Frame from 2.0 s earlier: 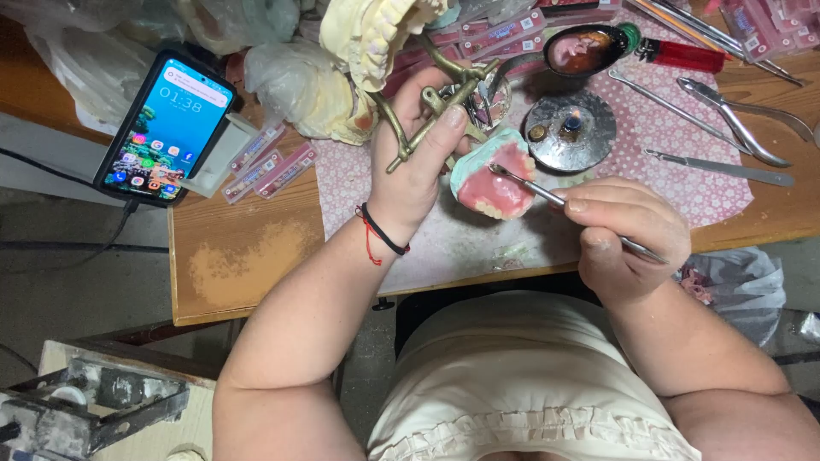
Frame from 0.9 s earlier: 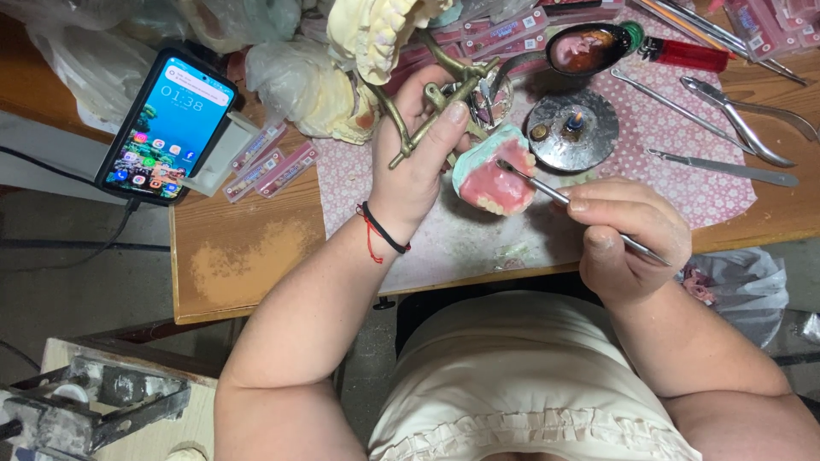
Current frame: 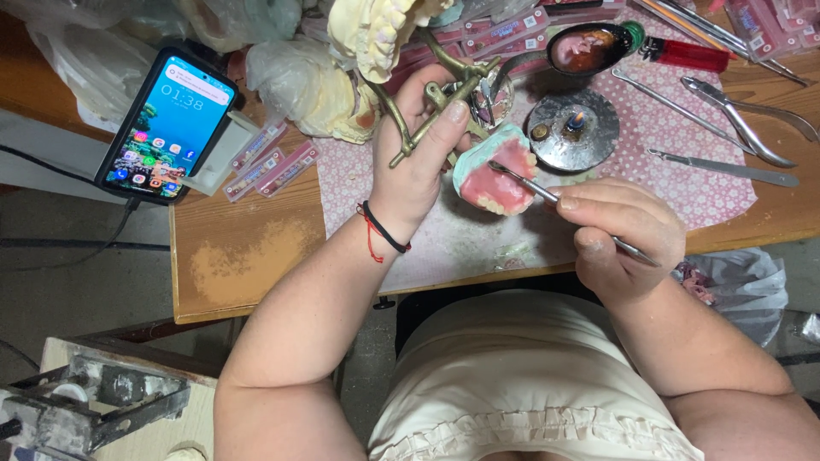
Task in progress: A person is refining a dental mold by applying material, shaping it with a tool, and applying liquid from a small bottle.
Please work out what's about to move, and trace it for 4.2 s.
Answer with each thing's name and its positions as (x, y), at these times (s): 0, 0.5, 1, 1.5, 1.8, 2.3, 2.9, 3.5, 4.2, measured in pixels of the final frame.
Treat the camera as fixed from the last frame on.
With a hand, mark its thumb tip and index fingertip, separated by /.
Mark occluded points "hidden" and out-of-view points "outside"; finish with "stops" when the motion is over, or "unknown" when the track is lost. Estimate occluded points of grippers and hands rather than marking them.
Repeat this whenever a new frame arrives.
right hand: (589, 232)/(566, 208) (591, 234)/(569, 211) (597, 233)/(574, 211) (603, 242)/(575, 224) (596, 247)/(570, 225) (590, 247)/(565, 221) (582, 239)/(559, 216) stops

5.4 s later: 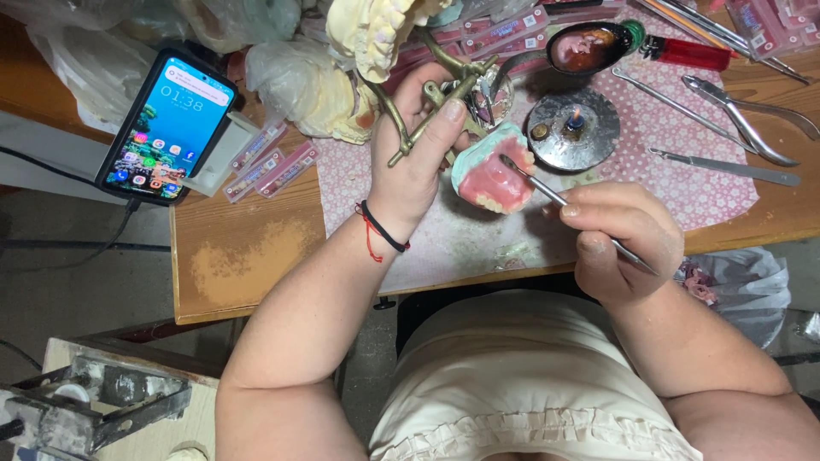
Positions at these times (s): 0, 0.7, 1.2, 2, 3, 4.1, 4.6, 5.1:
metal wax spatula: (578, 214) (582, 230) (564, 232) (586, 232) (570, 240) (583, 239) (665, 147) (677, 116)
right hand: (596, 235)/(571, 217) (605, 247)/(576, 231) (580, 258)/(559, 235) (609, 247)/(583, 235) (594, 264)/(572, 244) (608, 259)/(577, 241) (675, 153)/(664, 146) (712, 99)/(687, 109)

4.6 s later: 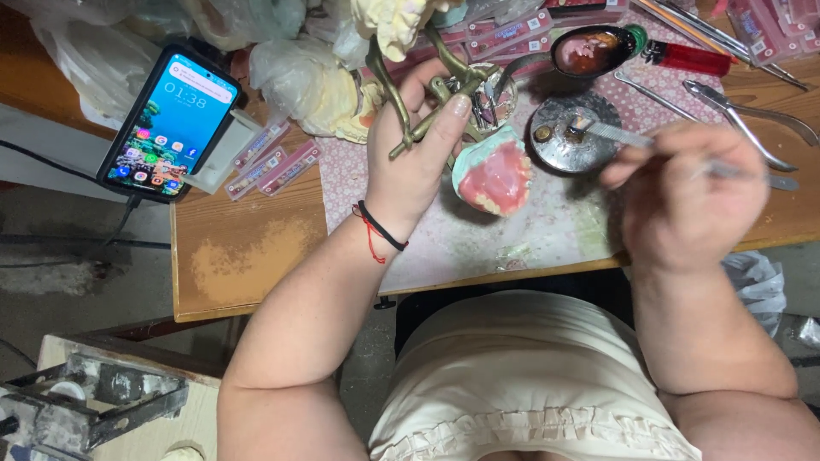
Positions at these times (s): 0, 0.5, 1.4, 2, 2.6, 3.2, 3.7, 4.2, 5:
metal wax spatula: (666, 149) (676, 119) (682, 123) (595, 176) (598, 178) (742, 77) (721, 103) (668, 142) (667, 138)
left hand: (464, 104)/(453, 66) (469, 105)/(466, 72) (476, 111)/(472, 81) (476, 113)/(475, 86) (476, 111)/(477, 84) (468, 104)/(475, 77) (457, 111)/(454, 67) (463, 115)/(457, 67) (470, 114)/(466, 68)
right hand: (676, 155)/(664, 148) (713, 103)/(688, 112) (723, 100)/(690, 114) (618, 162)/(596, 165) (619, 168)/(597, 168) (780, 51)/(729, 65) (719, 171)/(720, 84) (677, 146)/(668, 139) (728, 156)/(718, 197)

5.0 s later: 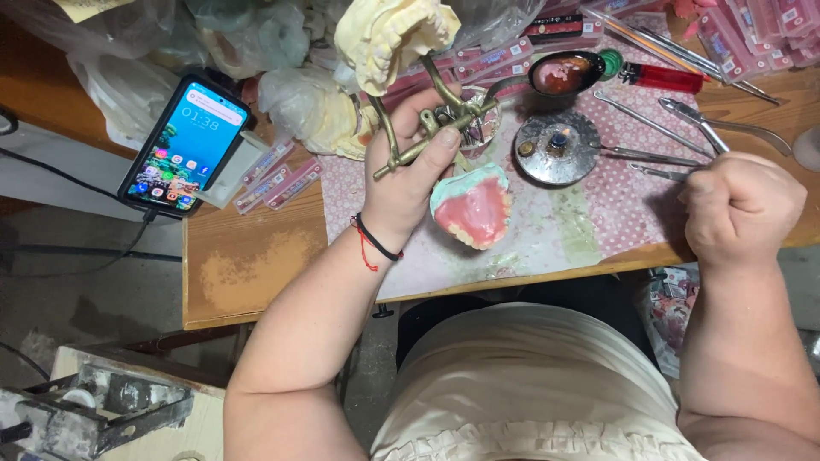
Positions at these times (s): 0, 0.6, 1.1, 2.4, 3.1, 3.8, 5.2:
brass articulator with dental molds: (429, 136) (430, 136) (425, 135) (387, 119) (417, 112) (408, 119) (499, 184)
left hand: (453, 132)/(450, 92) (455, 135)/(454, 93) (448, 128)/(450, 89) (404, 104)/(405, 61) (430, 113)/(435, 68) (426, 112)/(423, 76) (445, 196)/(519, 121)
right hand: (699, 167)/(695, 207) (679, 144)/(688, 148) (724, 193)/(681, 174) (393, 317)/(382, 227) (650, 272)/(708, 212) outside (590, 282)/(635, 183)

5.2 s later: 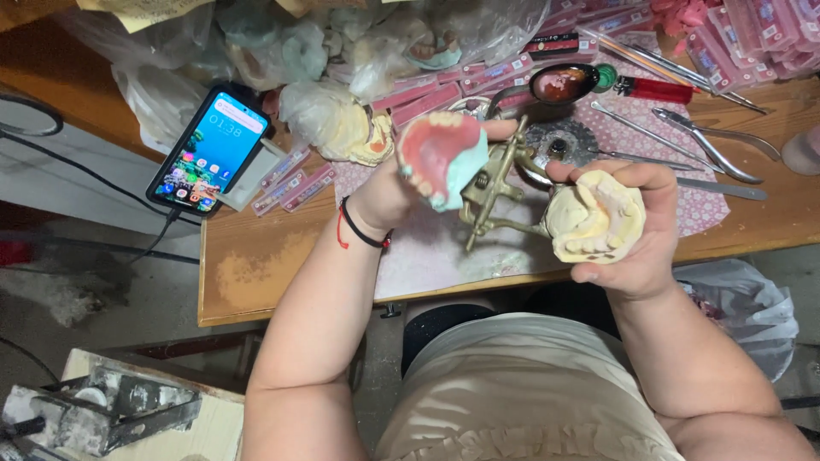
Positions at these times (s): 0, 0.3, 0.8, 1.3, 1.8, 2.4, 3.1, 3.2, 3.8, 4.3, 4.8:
brass articulator with dental molds: (493, 186) (480, 181) (493, 217) (499, 219) (503, 211) (490, 216) (484, 227) (483, 226) (481, 227) (480, 231) (484, 240)
small translucent bottle with pink label: (805, 151) (805, 151) (805, 151) (805, 151) (805, 151) (805, 151) outside (767, 163) (559, 241) stops
left hand: (442, 193)/(512, 129) (481, 169)/(475, 136) (476, 179)/(483, 177) (473, 180)/(480, 186) (451, 206)/(487, 167) (515, 265)/(472, 176) (481, 257)/(467, 185) (475, 259)/(469, 182) (462, 269)/(469, 187) (459, 272)/(470, 192) (486, 268)/(468, 201)
right hand: (581, 279)/(620, 185) (530, 287)/(586, 205) (523, 270)/(552, 203) (525, 261)/(547, 201) (526, 246)/(551, 193) (512, 254)/(539, 216) (783, 143)/(800, 141) (712, 185)/(781, 152) (548, 278)/(566, 213) stops

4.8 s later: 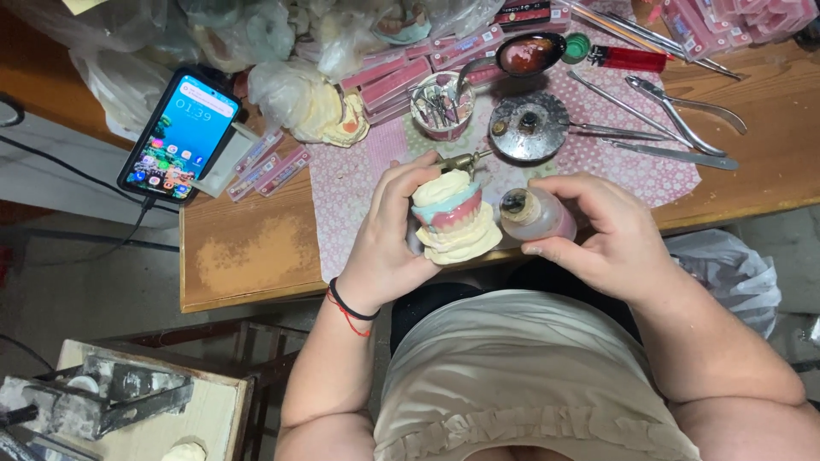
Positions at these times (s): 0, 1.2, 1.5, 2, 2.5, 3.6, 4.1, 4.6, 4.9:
brass articulator with dental molds: (455, 213) (450, 197) stops
thin double-ended metal carver: (624, 109) (624, 109) (624, 109) (690, 78) (602, 137) (568, 152) (566, 142) stops
small translucent bottle with pink label: (536, 216) outside outside hidden hidden hidden hidden hidden hidden
left hand: (459, 241)/(437, 174) (476, 234)/(422, 171) (465, 248)/(419, 178) (455, 243)/(419, 166) stops
right hand: (527, 249)/(537, 189) outside (661, 118)/(659, 112) (679, 104)/(662, 77) (506, 177)/(523, 166) (488, 180)/(508, 169) stops

